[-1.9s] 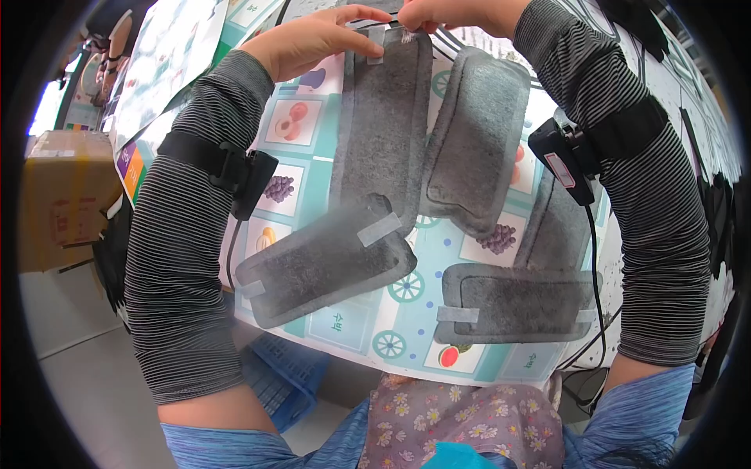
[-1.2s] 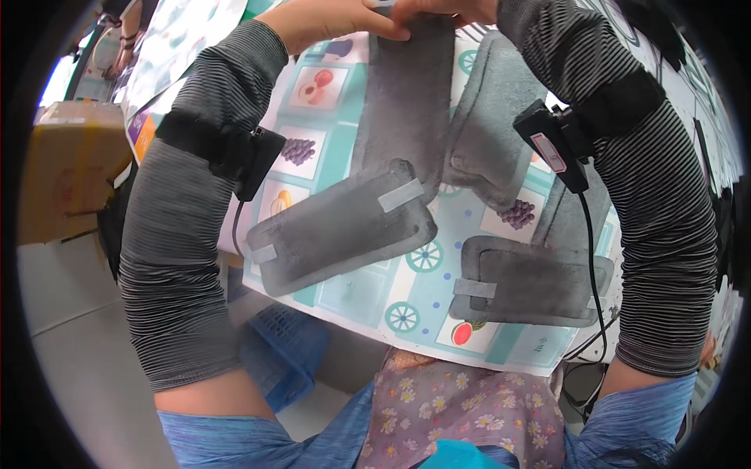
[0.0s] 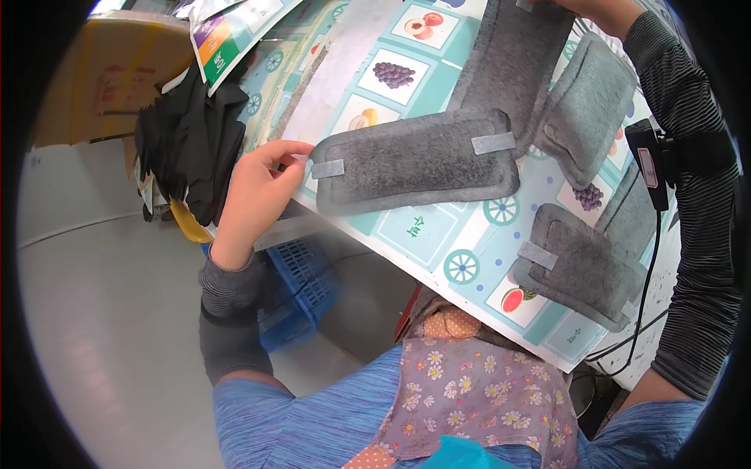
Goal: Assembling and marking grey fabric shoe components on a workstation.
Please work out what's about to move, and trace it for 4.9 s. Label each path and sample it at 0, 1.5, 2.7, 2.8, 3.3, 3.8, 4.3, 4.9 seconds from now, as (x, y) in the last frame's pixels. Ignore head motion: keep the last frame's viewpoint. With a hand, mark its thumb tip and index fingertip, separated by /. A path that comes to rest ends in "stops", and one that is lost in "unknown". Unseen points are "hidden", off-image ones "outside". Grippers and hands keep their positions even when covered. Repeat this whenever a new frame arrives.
grey fabric pad with two tabs: (414, 161) (395, 159) (422, 203) (417, 219) (394, 244) (563, 386) (700, 360) (689, 364)
grey fabric pad: (510, 64) (503, 67) (496, 50) (513, 52) (506, 52) stops
left hand: (299, 168)/(309, 154) (268, 121)/(313, 114) (350, 285)/(345, 289) (340, 301)/(334, 302) (297, 323)/(279, 278) (377, 376)/(426, 274) (468, 356)/(486, 259) (484, 256)/(491, 240)
right hand: outside/(527, 2) (521, 1)/(527, 3) (522, 13)/(529, 10) (526, 4)/(532, 1) (489, 165)/(448, 80) (606, 373)/(613, 345) (680, 367)/(682, 365) (655, 316)/(656, 313)

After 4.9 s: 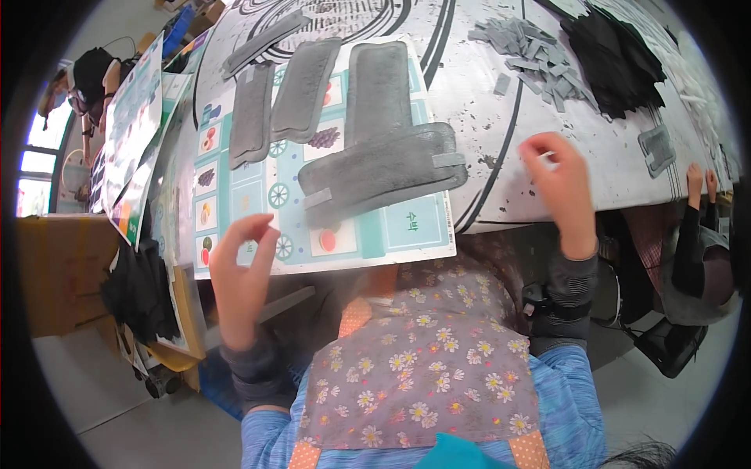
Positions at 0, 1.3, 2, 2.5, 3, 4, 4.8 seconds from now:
grey fabric pad with two tabs: (383, 174) (383, 174) (383, 174) (383, 174) (383, 174) (383, 174) (367, 182)
small light grey strip: (501, 84) (506, 86) (415, 36) (402, 52) stops
left hand: (270, 235)/(267, 223) (295, 212)/(293, 206) (297, 228)/(296, 222) (299, 230)/(297, 226) (296, 231)/(294, 227) (297, 202)/(285, 193) (294, 190)/(265, 160)
right hand: (534, 149)/(538, 146) (507, 86)/(512, 77) (418, 34)/(412, 34) (401, 41)/(405, 42) (401, 47)/(405, 48) (408, 59)/(411, 43) (404, 62)/(415, 41)

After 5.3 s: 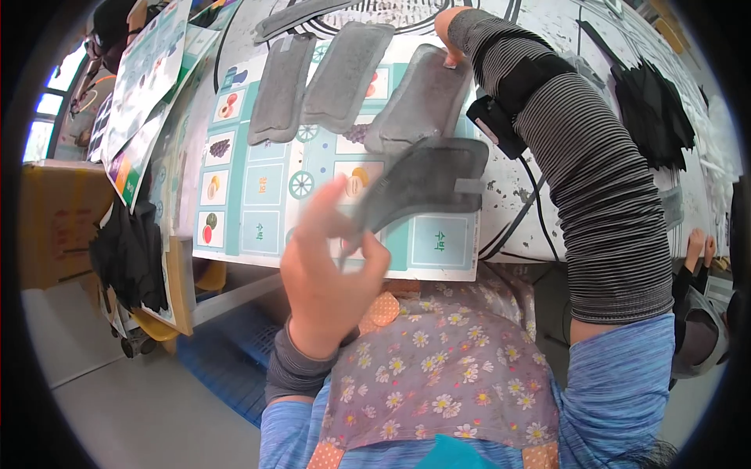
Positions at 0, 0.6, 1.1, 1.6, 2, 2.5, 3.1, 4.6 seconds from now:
grey fabric pad with two tabs: (417, 185) (235, 271) (319, 186) (521, 212) (609, 222) (618, 201) stops
small light grey strip: hidden hidden hidden hidden hidden hidden (555, 131) (393, 177)
left hand: (362, 232)/(338, 176) (226, 329)/(172, 358) (242, 285)/(159, 248) (427, 246)/(382, 162) (397, 228)/(400, 226) (413, 241)/(412, 237) (420, 281)/(429, 255) (393, 219)/(392, 201)
right hand: (453, 61)/(458, 39) (453, 57)/(455, 42) (527, 130)/(471, 101) (581, 219)/(581, 187) (645, 233)/(649, 215) (627, 166)/(634, 149) (570, 140)/(575, 137) (412, 171)/(423, 177)

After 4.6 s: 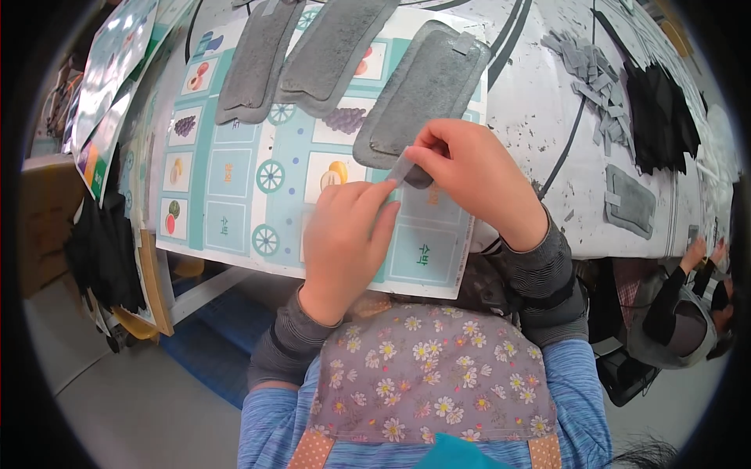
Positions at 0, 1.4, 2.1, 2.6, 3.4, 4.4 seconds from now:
small light grey strip: (401, 168) (416, 180) stops
small light grey strip: hidden hidden hidden (508, 77) (248, 137) (250, 149)
left hand: (390, 208)/(390, 188) (406, 228)/(398, 194) (328, 276)/(345, 247) (382, 310)/(377, 274) (266, 235)/(263, 228) (273, 209)/(266, 202)
right hand: (415, 153)/(426, 160) (509, 115)/(522, 102) (582, 62)/(586, 64) (523, 75)/(513, 66) (233, 121)/(240, 114) (249, 133)/(253, 128)

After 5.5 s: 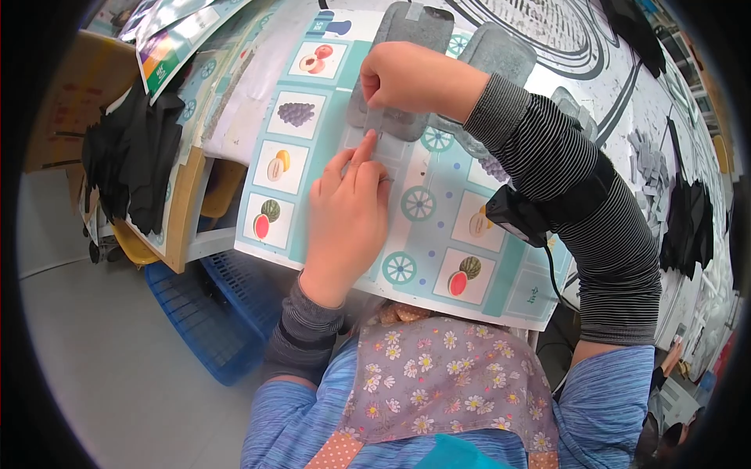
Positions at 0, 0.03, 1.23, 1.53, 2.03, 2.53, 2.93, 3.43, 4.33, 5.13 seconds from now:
small light grey strip: hidden hidden (369, 215) (410, 173) (436, 141) (449, 124) stops
left hand: (380, 187)/(378, 178) (380, 188)/(378, 178) (350, 221)/(344, 208) (393, 211)/(386, 189) (392, 171)/(396, 157) (426, 181)/(438, 141) (429, 179)/(438, 138) (434, 178)/(444, 140) (421, 181)/(434, 139) (428, 185)/(435, 140)
right hand: (379, 103)/(379, 98) (380, 104)/(380, 98) (364, 176)/(377, 147) (434, 140)/(420, 132) (470, 87)/(470, 87) (453, 107)/(454, 105) (451, 105)/(450, 101) (451, 91)/(454, 79) (620, 168)/(630, 169) (619, 95)/(620, 95)

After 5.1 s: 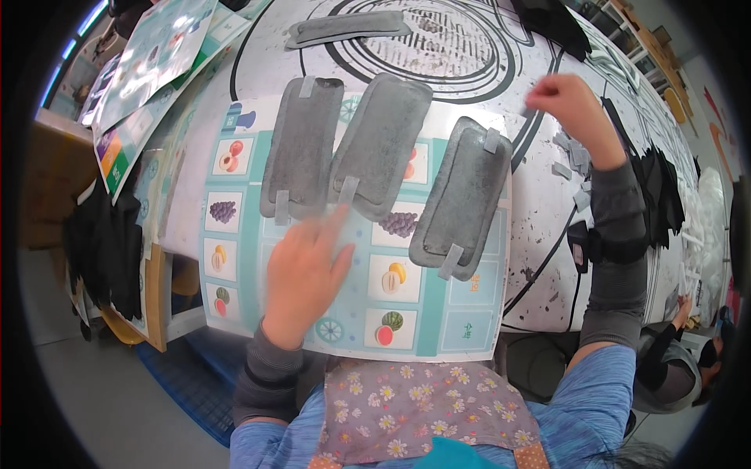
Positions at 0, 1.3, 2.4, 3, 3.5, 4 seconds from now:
grey fabric pad: (461, 198) (461, 198) (461, 198) (461, 198) (467, 207) (547, 283)
small light grey strip: (492, 141) (492, 141) (492, 141) (492, 141) (482, 141) (541, 228)
small light grey strip: (451, 261) (451, 261) (451, 261) (451, 261) (443, 270) (474, 332)
small light grey strip: (528, 110) (398, 83) stops
left hand: (346, 250)/(343, 208) (343, 253)/(341, 212) (343, 250)/(344, 209) (338, 245)/(340, 207) (338, 245)/(336, 210) (329, 239)/(328, 203)
right hand: (533, 98)/(536, 97) (394, 76)/(395, 73) (390, 94)/(414, 75) (490, 131)/(493, 127) (478, 126)/(483, 125) (541, 214)/(545, 185)

